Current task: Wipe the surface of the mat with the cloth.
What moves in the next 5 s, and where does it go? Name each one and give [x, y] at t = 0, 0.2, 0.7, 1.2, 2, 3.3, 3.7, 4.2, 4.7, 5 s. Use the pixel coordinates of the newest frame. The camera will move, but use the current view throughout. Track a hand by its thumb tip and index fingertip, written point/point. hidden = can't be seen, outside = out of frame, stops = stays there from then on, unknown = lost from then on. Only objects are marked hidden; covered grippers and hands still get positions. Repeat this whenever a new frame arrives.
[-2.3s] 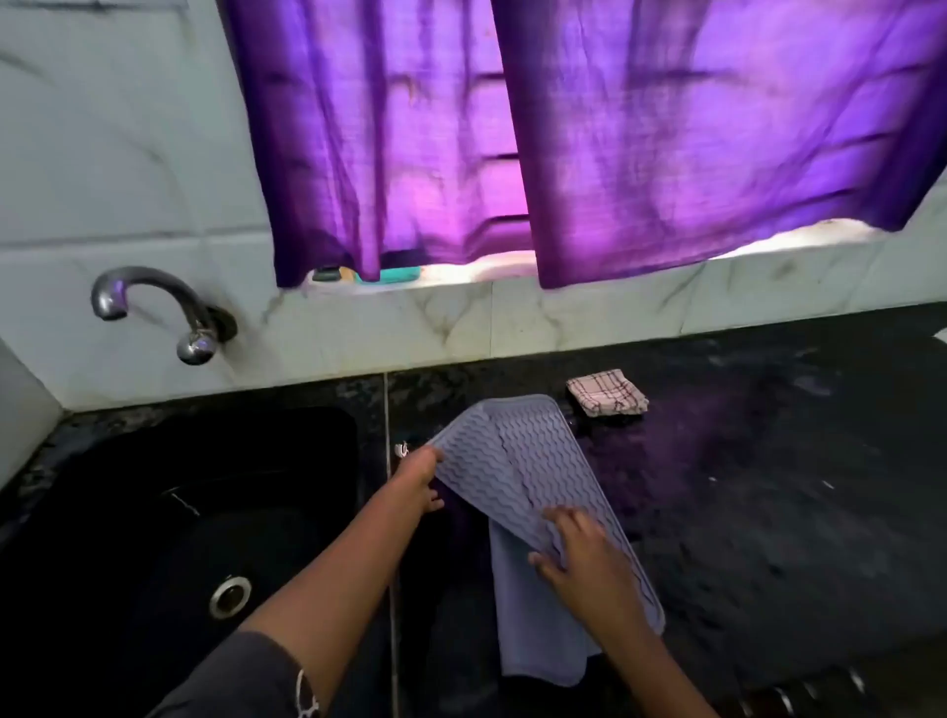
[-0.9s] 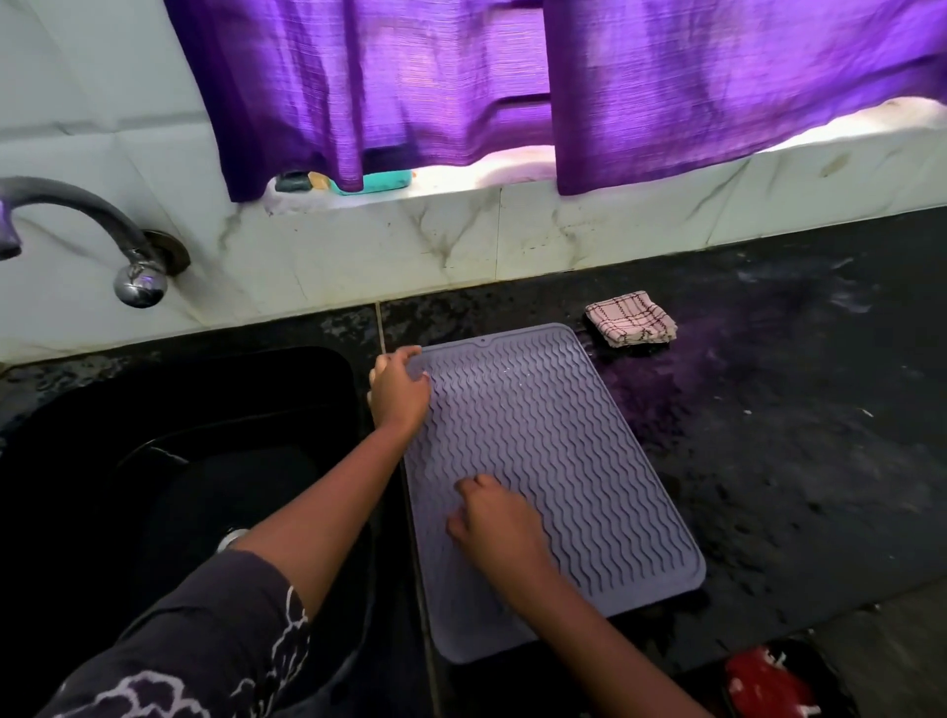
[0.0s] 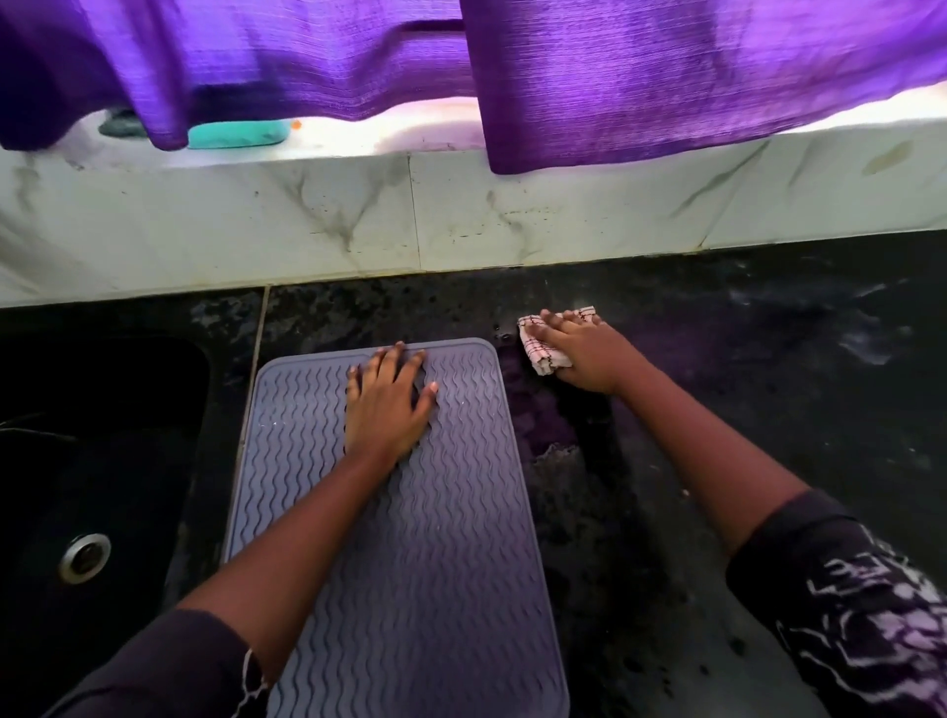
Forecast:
pink checkered cloth: [558, 338] [553, 330] [463, 361] [464, 379] [455, 363] [465, 369] [468, 432] [470, 433] [476, 444] [466, 396]
left hand: [431, 381]/[416, 347] [430, 381]/[416, 347] [405, 374]/[398, 342] stops
right hand: [553, 369]/[531, 318] [554, 339]/[528, 307] [455, 376]/[439, 337] [459, 399]/[443, 359] [446, 393]/[435, 349] [443, 376]/[450, 348] [453, 440]/[453, 420] [461, 435]/[459, 412] [466, 445]/[468, 434] [421, 406]/[431, 372]

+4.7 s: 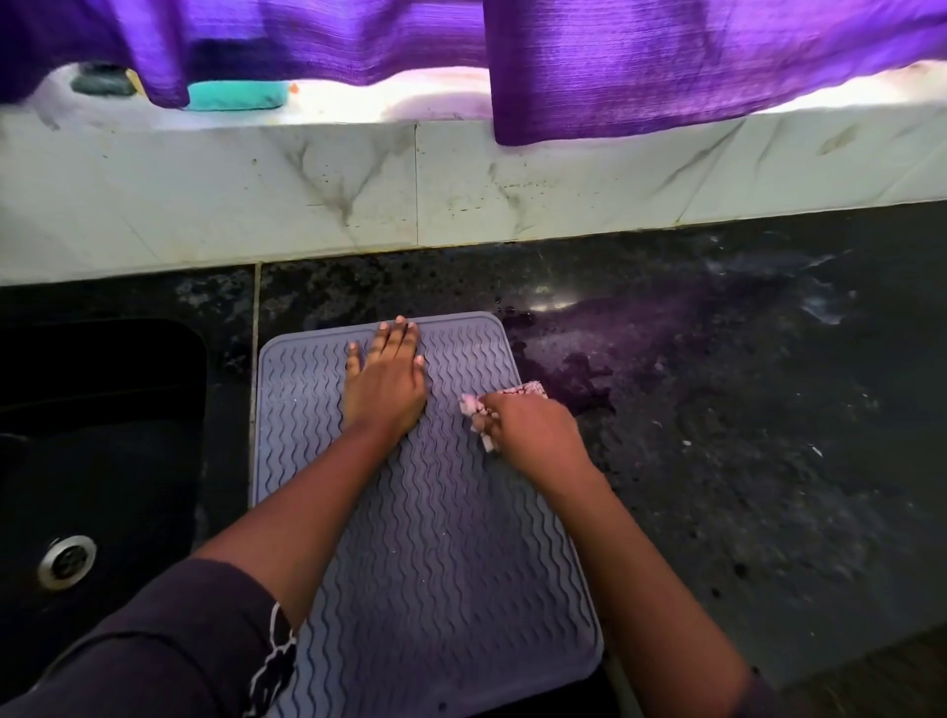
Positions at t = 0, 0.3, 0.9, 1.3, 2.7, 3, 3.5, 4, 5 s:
pink checkered cloth: [497, 409] [480, 364] [494, 378] [515, 441] [500, 394] [502, 448] [497, 420] [512, 490] [544, 561]
left hand: [415, 354]/[406, 316] [416, 353]/[407, 317] [411, 394]/[404, 353] [414, 414]/[401, 369] [425, 457]/[408, 407] stops
right hand: [489, 410]/[486, 400] [438, 376]/[442, 344] [450, 396]/[453, 357] [479, 457]/[474, 423] [466, 403]/[460, 369] [487, 450]/[482, 421] [490, 432]/[485, 402] [494, 496]/[486, 454] [496, 620]/[494, 564]

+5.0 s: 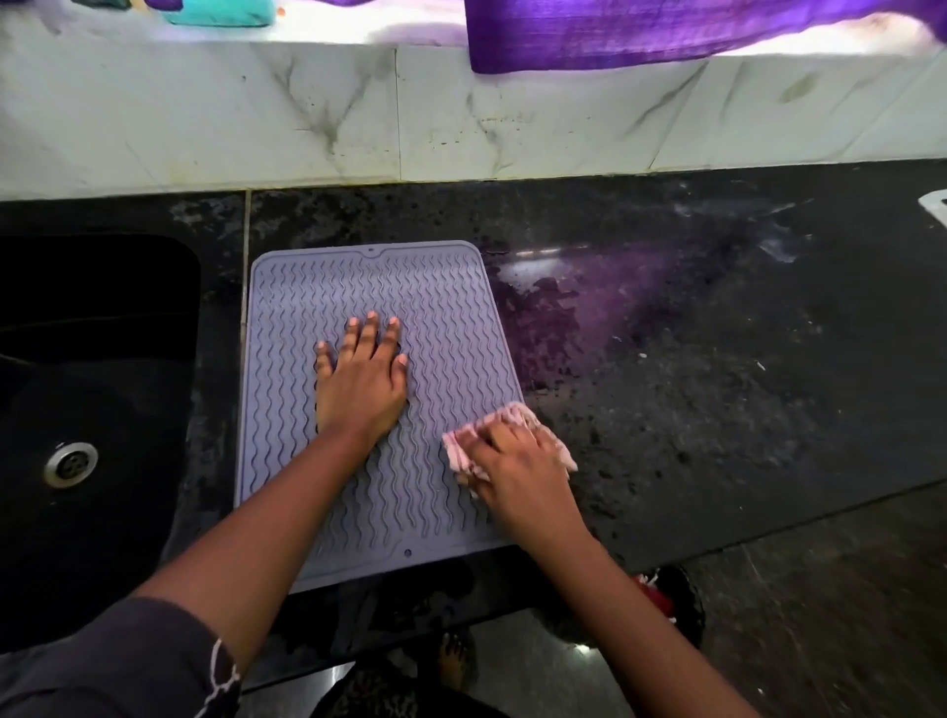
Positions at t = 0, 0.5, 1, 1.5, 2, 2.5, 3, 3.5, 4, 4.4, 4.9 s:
pink checkered cloth: [506, 440] [501, 439] [503, 441] [503, 441] [499, 455] [497, 557] [559, 489] [558, 431] [549, 425] [533, 436] [457, 359]
left hand: [398, 352]/[386, 311] [400, 352]/[387, 313] [400, 353]/[387, 314] [400, 353]/[388, 315] [400, 354]/[388, 315] [402, 354]/[389, 315] [400, 353]/[388, 316] [401, 354]/[389, 315] [401, 352]/[388, 312] [400, 352]/[388, 312] [369, 327]/[366, 297]
right hand: [462, 488]/[461, 443] [458, 484]/[461, 441] [461, 475]/[463, 434] [463, 476]/[459, 429] [459, 494]/[449, 447] [469, 632]/[458, 572] [541, 517]/[535, 476] [541, 439]/[524, 398] [536, 435]/[518, 394] [531, 441]/[517, 408] [449, 340]/[445, 340]

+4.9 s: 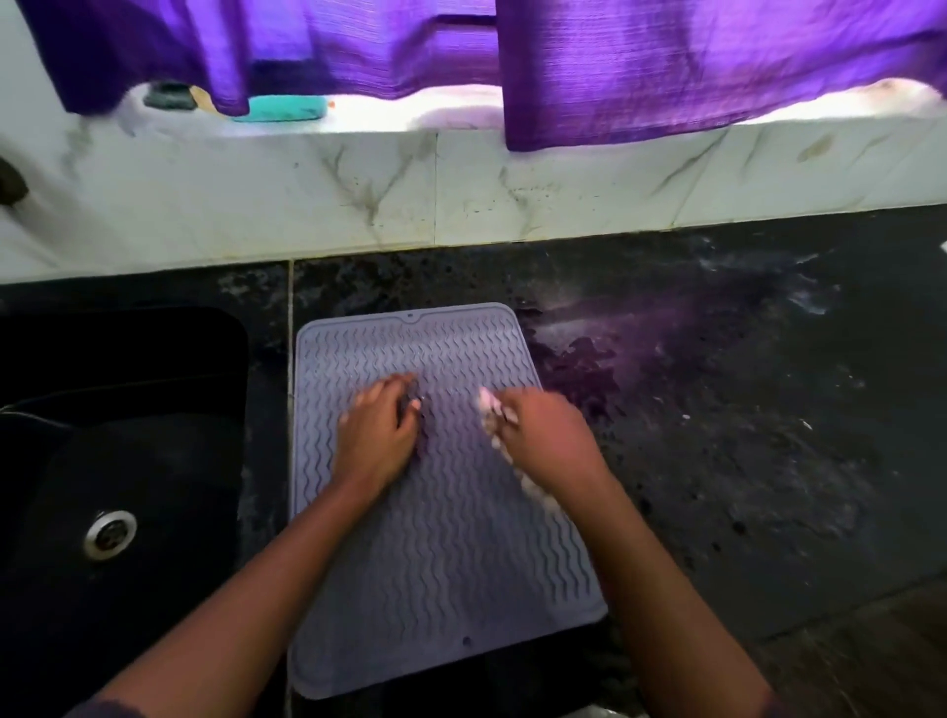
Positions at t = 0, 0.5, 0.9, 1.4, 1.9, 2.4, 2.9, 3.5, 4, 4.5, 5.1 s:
pink checkered cloth: [507, 434] [418, 323] [428, 368] [429, 328] [436, 374] [431, 363] [426, 338] [440, 357] [432, 371] [433, 388] [446, 404]
left hand: [415, 399]/[411, 368] [366, 360]/[357, 322] stops
right hand: [500, 415]/[493, 414] [392, 342]/[407, 303] [411, 394]/[416, 347] [426, 343]/[427, 310] [428, 385]/[427, 350] [421, 376]/[421, 343] [427, 346]/[422, 325] [433, 372]/[430, 340] [425, 382]/[422, 348] [422, 408]/[418, 371] [440, 419]/[438, 381]

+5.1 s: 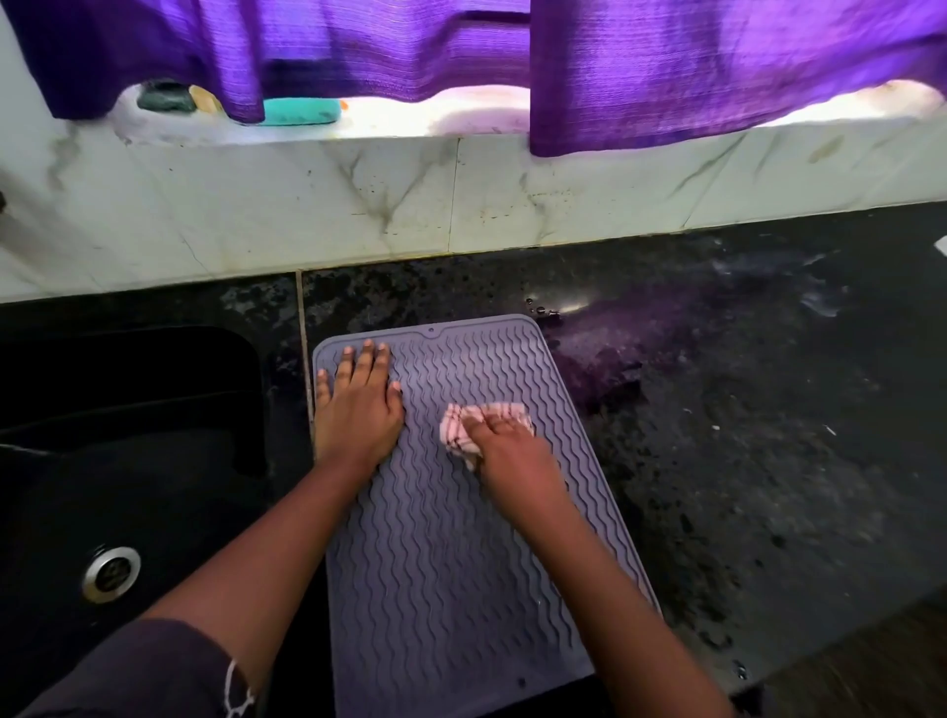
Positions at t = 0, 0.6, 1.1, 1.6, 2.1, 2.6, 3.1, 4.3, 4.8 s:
pink checkered cloth: [481, 428] [488, 468] [488, 492] [480, 474] [470, 432] [479, 428] [477, 431] [502, 514] [514, 514]
left hand: [393, 380]/[378, 340] [392, 381]/[379, 341] [392, 381]/[379, 343] [394, 381]/[380, 343] [406, 452]/[391, 406] stops
right hand: [477, 444]/[471, 402] [494, 476]/[480, 436] [481, 521]/[465, 474] [463, 504]/[457, 452] [461, 463]/[450, 417] [499, 443]/[455, 419] [486, 457]/[448, 418] [499, 547]/[473, 495] [499, 550]/[486, 490]

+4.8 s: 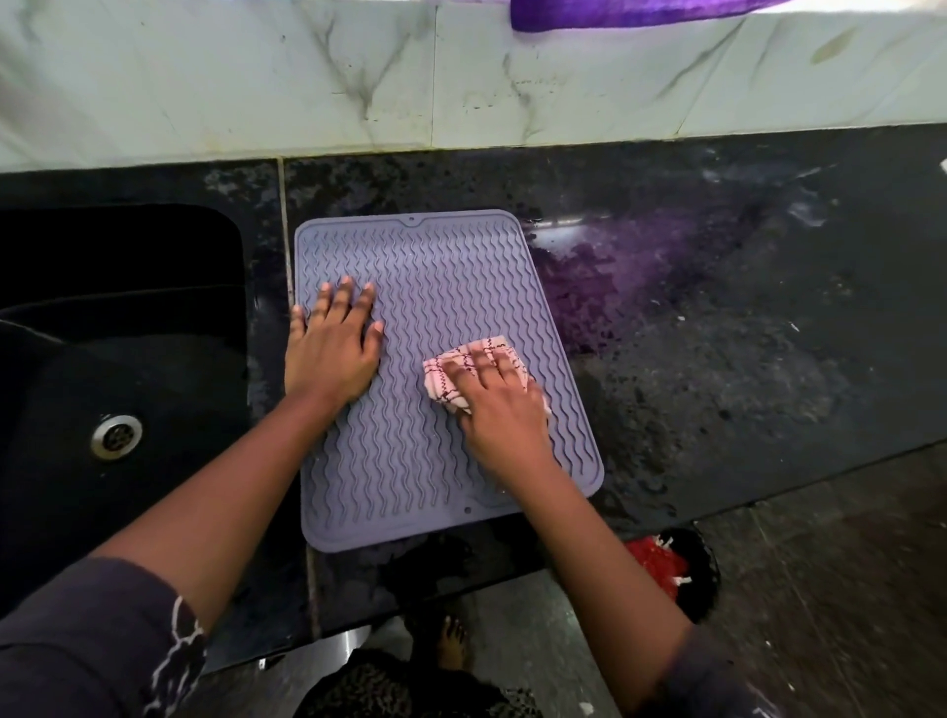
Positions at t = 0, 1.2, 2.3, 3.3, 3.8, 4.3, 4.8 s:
pink checkered cloth: [475, 372] [518, 468] [499, 454] [382, 241] [372, 233] [373, 265] [369, 234]
left hand: [375, 320]/[364, 280] [337, 324]/[343, 289] [338, 324]/[343, 289] [307, 276]/[307, 243] [309, 263]/[302, 227] stops
right hand: [459, 402]/[450, 350] [507, 498]/[472, 445] [502, 487]/[476, 423] [371, 212]/[374, 191] [342, 244]/[360, 210] [351, 280]/[362, 242] [354, 241]/[356, 209]

